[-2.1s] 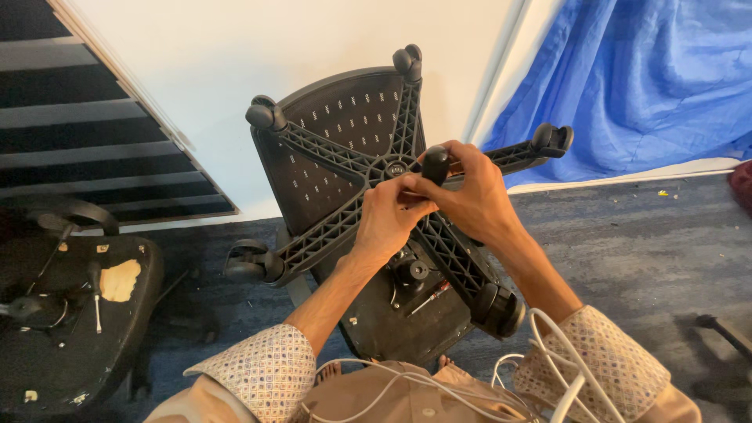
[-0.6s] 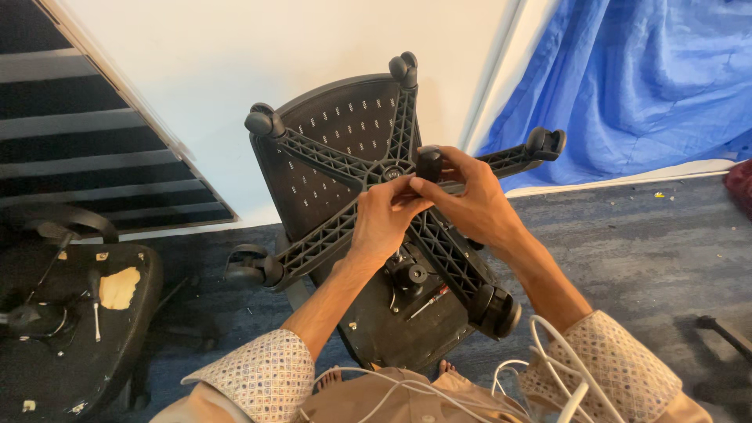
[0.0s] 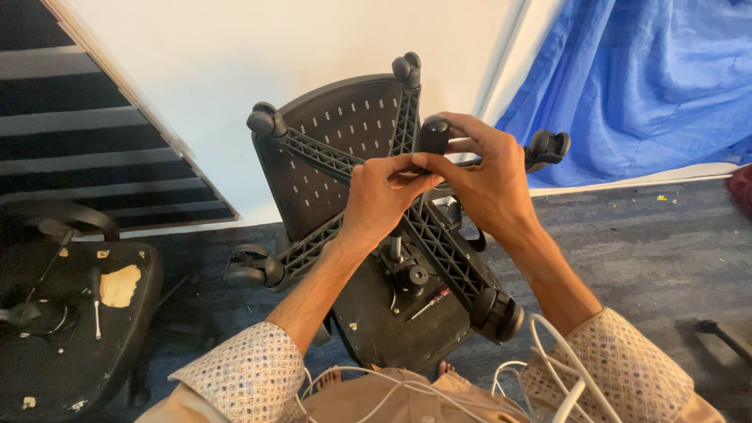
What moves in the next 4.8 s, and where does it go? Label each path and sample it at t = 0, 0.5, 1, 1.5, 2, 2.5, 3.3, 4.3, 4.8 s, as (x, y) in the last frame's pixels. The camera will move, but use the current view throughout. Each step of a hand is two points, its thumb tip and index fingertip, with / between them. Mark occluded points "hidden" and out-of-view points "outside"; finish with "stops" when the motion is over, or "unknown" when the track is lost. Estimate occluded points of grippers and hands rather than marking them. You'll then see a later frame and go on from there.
black-handled screwdriver: (431, 142) (422, 166) (420, 166) (421, 168) (428, 167) (425, 170) (431, 177) (422, 174) (425, 179)
left hand: (436, 178)/(433, 164) (426, 196)/(423, 187) (426, 195)/(420, 180) (427, 198)/(422, 178) (430, 198)/(421, 180) (428, 201)/(420, 180) stops
right hand: (420, 158)/(431, 119) (415, 180)/(414, 138) (414, 178)/(413, 143) (417, 181)/(413, 145) (419, 178)/(421, 147) (414, 179)/(415, 149) (419, 189)/(428, 162) (413, 185)/(425, 154) (412, 191)/(424, 160)

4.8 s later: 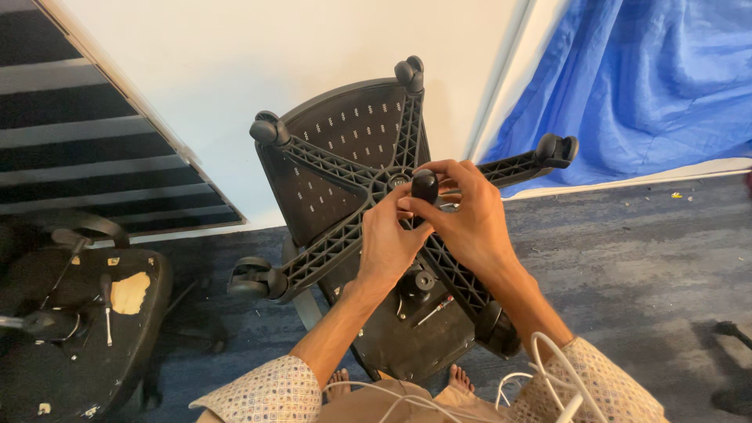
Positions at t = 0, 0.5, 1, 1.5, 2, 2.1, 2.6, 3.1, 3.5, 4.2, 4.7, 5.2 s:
black-handled screwdriver: (424, 190) (425, 189) (429, 187) (425, 188) (429, 185) (430, 186) (422, 183) (423, 183) (421, 182) (421, 179) stops
right hand: (410, 204)/(423, 172) (412, 203)/(423, 172) (418, 198)/(428, 165) (412, 201)/(423, 172) (414, 197)/(425, 172) (414, 194)/(421, 170) (407, 196)/(427, 165) (407, 196)/(422, 169) (409, 199)/(426, 167) (407, 193)/(409, 149) stops

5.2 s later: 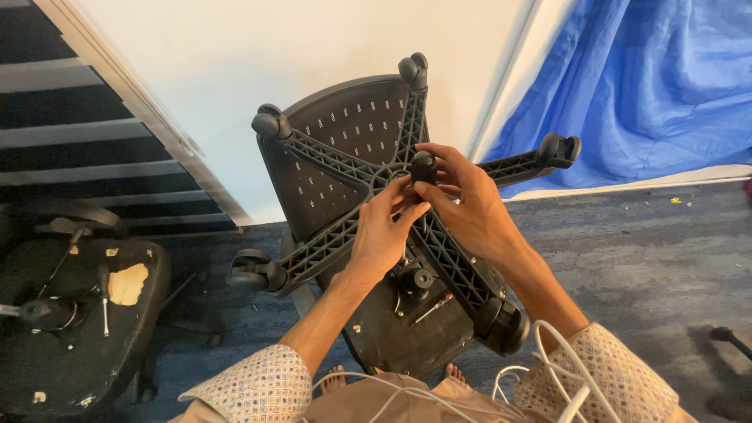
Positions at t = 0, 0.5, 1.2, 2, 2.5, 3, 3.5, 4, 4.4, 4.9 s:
left hand: (428, 203)/(419, 178) (430, 206)/(421, 182) (439, 214)/(424, 190) (431, 203)/(425, 191) (431, 202)/(427, 188) (435, 206)/(432, 190) (426, 207)/(423, 192) (434, 206)/(428, 188) (433, 213)/(421, 198) (432, 211)/(424, 193)
right hand: (416, 186)/(418, 146) (420, 187)/(418, 145) (407, 188)/(423, 166) (415, 187)/(414, 148) (422, 189)/(423, 146) (420, 185)/(425, 150) (415, 187)/(421, 147) (419, 185)/(425, 148) (413, 188)/(428, 166) (411, 189)/(424, 165)

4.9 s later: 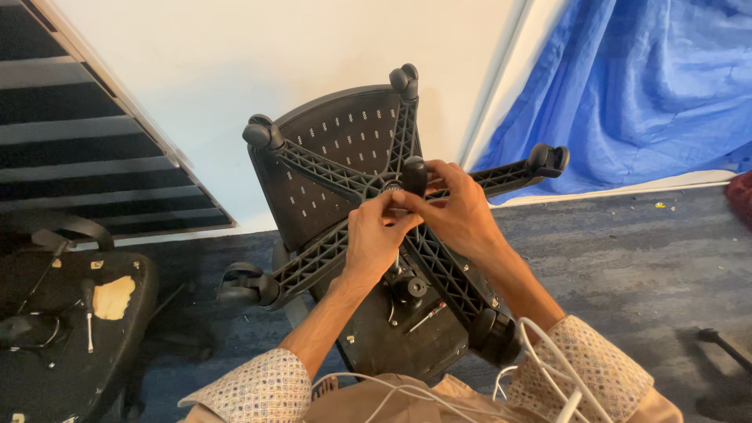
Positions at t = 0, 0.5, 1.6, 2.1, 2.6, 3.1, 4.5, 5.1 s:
black-handled screwdriver: (414, 180) (416, 184) (409, 181) (410, 178) (416, 175) (414, 174) (416, 170) (416, 165)
left hand: (422, 216)/(414, 198) (423, 218)/(414, 202) (420, 212)/(412, 188) (420, 207)/(412, 178) (419, 208)/(410, 181) (420, 205)/(412, 180) (419, 193)/(413, 178) (420, 193)/(417, 182)
right hand: (400, 195)/(413, 171) (398, 201)/(414, 176) (401, 198)/(402, 160) (409, 196)/(407, 161) (413, 193)/(412, 160) (408, 193)/(411, 156) (408, 185)/(418, 143) (410, 176)/(412, 136)

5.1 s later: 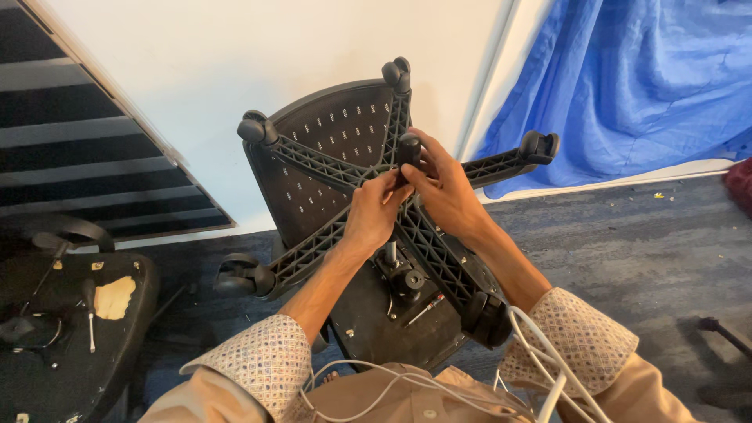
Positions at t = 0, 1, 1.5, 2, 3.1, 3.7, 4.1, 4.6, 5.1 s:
left hand: (412, 185)/(410, 174) (413, 189)/(406, 161) (409, 187)/(403, 165) (409, 187)/(403, 159) (419, 192)/(403, 167) (414, 195)/(395, 168) (415, 190)/(402, 170) stops
right hand: (402, 166)/(403, 127) (400, 173)/(401, 140) (403, 172)/(404, 139) (404, 170)/(405, 134) (405, 169)/(411, 139) (397, 177)/(410, 148) (398, 170)/(401, 134) stops

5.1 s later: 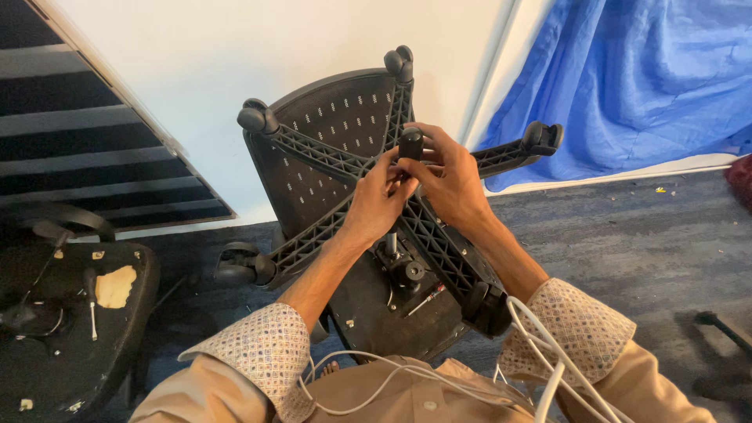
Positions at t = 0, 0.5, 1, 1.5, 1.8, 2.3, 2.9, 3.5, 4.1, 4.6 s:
black-handled screwdriver: (410, 150) (410, 147) (408, 150) (417, 150) (426, 128) (428, 154) (429, 166) (431, 168) (434, 178) (433, 179)
left hand: (418, 182)/(408, 156) (418, 180)/(409, 161) (419, 179)/(413, 161) (423, 179)/(415, 157) (431, 164)/(424, 153) (433, 186)/(428, 174) (433, 192)/(417, 163) (426, 187)/(419, 169) (411, 195)/(427, 191) (412, 188)/(429, 191)
right hand: (402, 160)/(407, 127) (407, 158)/(411, 121) (408, 161)/(410, 125) (414, 164)/(415, 129) (420, 145)/(431, 110) (422, 163)/(425, 126) (420, 174)/(431, 149) (416, 178)/(434, 157) (414, 183)/(427, 159) (417, 185)/(443, 159)

